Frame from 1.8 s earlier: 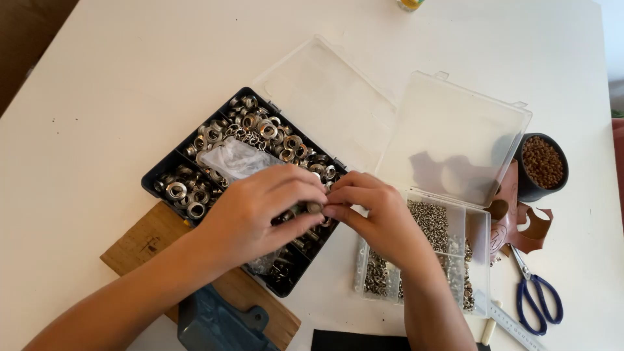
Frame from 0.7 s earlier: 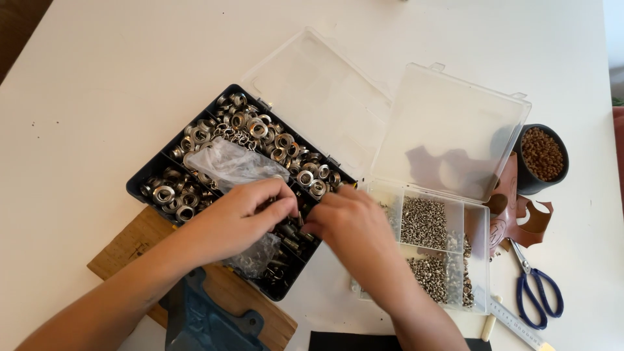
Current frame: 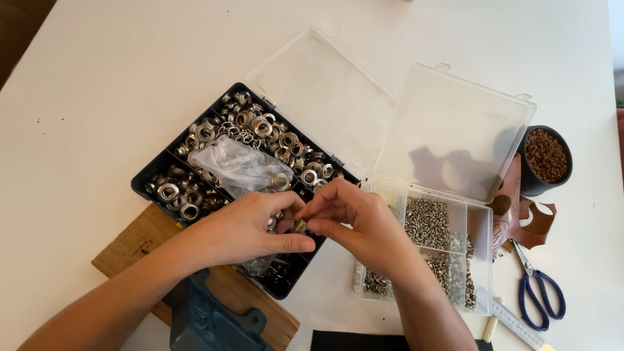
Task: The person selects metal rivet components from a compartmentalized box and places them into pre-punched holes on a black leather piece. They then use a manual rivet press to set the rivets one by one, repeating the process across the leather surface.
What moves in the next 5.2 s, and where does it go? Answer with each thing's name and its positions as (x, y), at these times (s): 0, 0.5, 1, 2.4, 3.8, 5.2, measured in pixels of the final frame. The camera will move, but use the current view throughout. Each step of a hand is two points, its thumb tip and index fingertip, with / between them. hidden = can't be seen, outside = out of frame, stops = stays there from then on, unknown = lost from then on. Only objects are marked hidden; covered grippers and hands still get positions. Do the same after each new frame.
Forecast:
small clear plastic bag of metal rings: (255, 264) (243, 246) (261, 216) (236, 198) (228, 202) (220, 137)
left hand: (315, 245)/(299, 228) (260, 187)/(278, 199) (276, 218)/(261, 189) (211, 186)/(198, 198) (209, 196)/(186, 210) (286, 207)/(269, 204)
right hand: (310, 226)/(310, 210) (272, 260)/(259, 239) (290, 203)/(293, 203) (274, 268)/(284, 277) (315, 210)/(306, 207) (311, 203)/(309, 211)

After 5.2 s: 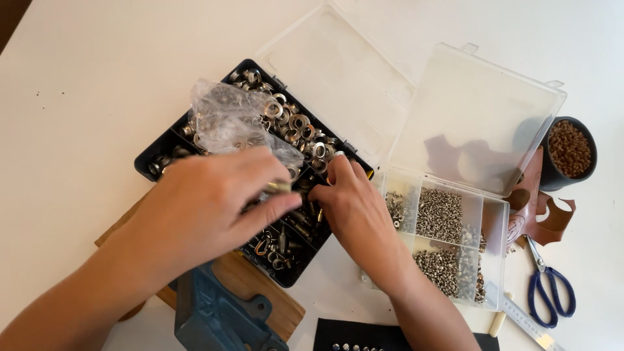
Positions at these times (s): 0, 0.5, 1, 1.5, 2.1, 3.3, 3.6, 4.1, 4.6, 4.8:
wide round brass die: hidden hidden hidden hidden (297, 201) (316, 182) (320, 178) (337, 164) stops
left hand: (297, 200)/(279, 194) (271, 263)/(269, 263) (311, 214)/(284, 220) (292, 190)/(285, 194) (280, 192)/(275, 186) (280, 193)/(277, 186) (282, 196)/(279, 191) (279, 203)/(279, 193) stops
right hand: (321, 194)/(318, 203) (316, 208)/(321, 204) (312, 197)/(320, 199) (303, 215)/(300, 196) (324, 199)/(318, 193) (313, 200)/(318, 194) (320, 189)/(323, 177) (339, 174)/(334, 169) (311, 209)/(309, 218) (322, 211)/(311, 212)

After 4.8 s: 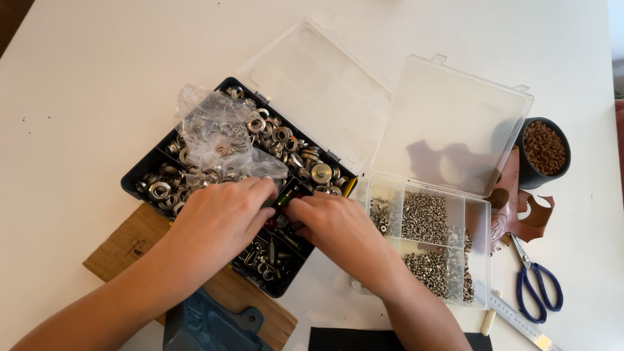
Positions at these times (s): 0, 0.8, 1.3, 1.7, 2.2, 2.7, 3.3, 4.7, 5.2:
thick grey steel cylindrical die: hidden (282, 191) (278, 187) (280, 189) (281, 190) (280, 192) (281, 191) (280, 197) (279, 207)
silver cylindrical die: hidden hidden (315, 235) (328, 179) hidden hidden hidden hidden hidden
left hand: (267, 214)/(266, 201) (275, 204)/(273, 194) (275, 202)/(266, 198) (272, 206)/(263, 204) (270, 205)/(265, 204) (276, 202)/(269, 197) (275, 203)/(268, 197) (274, 209)/(266, 203) (273, 217)/(272, 211)
right hand: (307, 219)/(296, 221) (316, 220)/(304, 219) (318, 223)/(307, 227) (334, 180)/(325, 175) (320, 204)/(311, 212) (324, 223)/(316, 226) (312, 222)/(304, 220) (302, 303)/(300, 299) (334, 275)/(322, 268)

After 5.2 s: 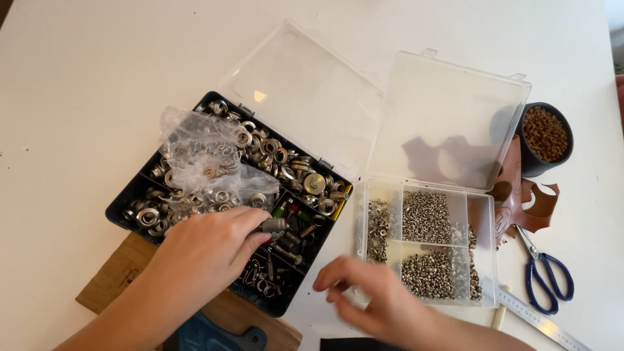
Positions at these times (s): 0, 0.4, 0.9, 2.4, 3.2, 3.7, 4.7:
thick grey steel cylindrical die: (273, 225) (252, 252) (266, 282) (255, 281) (255, 279) (246, 277) (244, 271)
left hand: (267, 237)/(266, 229) (243, 268)/(228, 265) (257, 290)/(254, 284) (247, 289)/(239, 283) (246, 288)/(246, 283) (239, 287)/(230, 285) (233, 282)/(225, 282)
right hand: (334, 294)/(320, 289) (297, 250)/(295, 259) (336, 211)/(333, 229) (316, 253)/(304, 261) (311, 225)/(303, 245) (298, 240)/(280, 249) (337, 222)/(329, 233)

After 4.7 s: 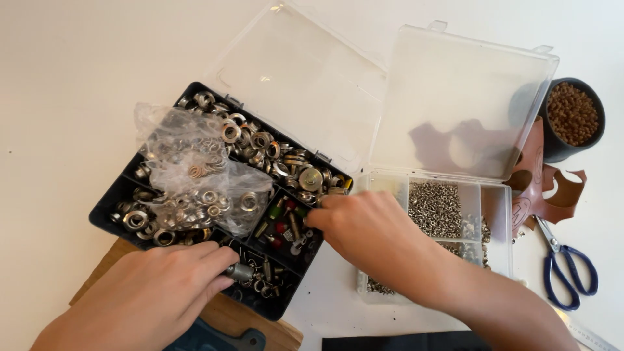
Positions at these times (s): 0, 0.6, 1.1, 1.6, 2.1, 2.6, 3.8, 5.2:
thick grey steel cylindrical die: (240, 273) (245, 274) (245, 276) (246, 282) (252, 275) (262, 252) (309, 253) hidden
dark round steel die: hidden hidden hidden hidden hidden hidden outside (401, 349)
left hand: (228, 286)/(220, 285) (236, 285)/(229, 280) (238, 286)/(223, 286) (239, 290)/(225, 288) (242, 284)/(233, 277) (254, 261)/(243, 256) (278, 253)/(302, 257) outside
right hand: (338, 220)/(330, 231) (321, 219)/(314, 222) (343, 218)/(332, 230) (338, 219)/(339, 245) (308, 227)/(314, 237) (307, 228)/(307, 234) outside outside/(392, 330)

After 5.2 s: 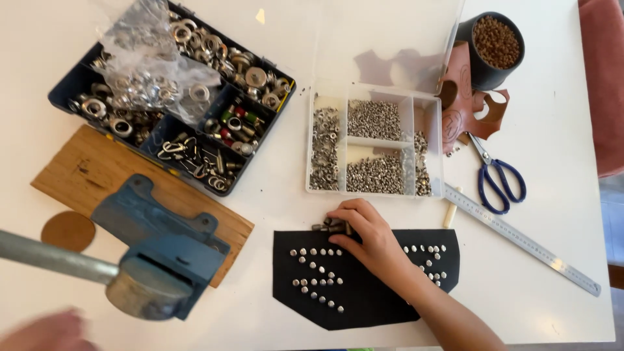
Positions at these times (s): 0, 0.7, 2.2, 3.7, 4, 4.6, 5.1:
thick grey steel cylindrical die: hidden (332, 221) (325, 220) (320, 230) stops
brass cylindrical die with threaded stem: hidden hidden hidden (415, 223) (411, 233) (363, 254) (421, 222)
small brass threaded die: hidden (350, 230) hidden (361, 224) stops
dark round steel die: (336, 226) hidden hidden (382, 222) stops
left hand: (80, 332)/(86, 295) (330, 228)/(331, 218) (328, 222)/(333, 217) (325, 234)/(327, 230) stops
right hand: (331, 238)/(330, 215) (355, 235)/(353, 223) (355, 234)/(351, 226) (413, 238)/(420, 210) (415, 238)/(413, 225) (365, 256)/(364, 249) (427, 221)/(417, 215)

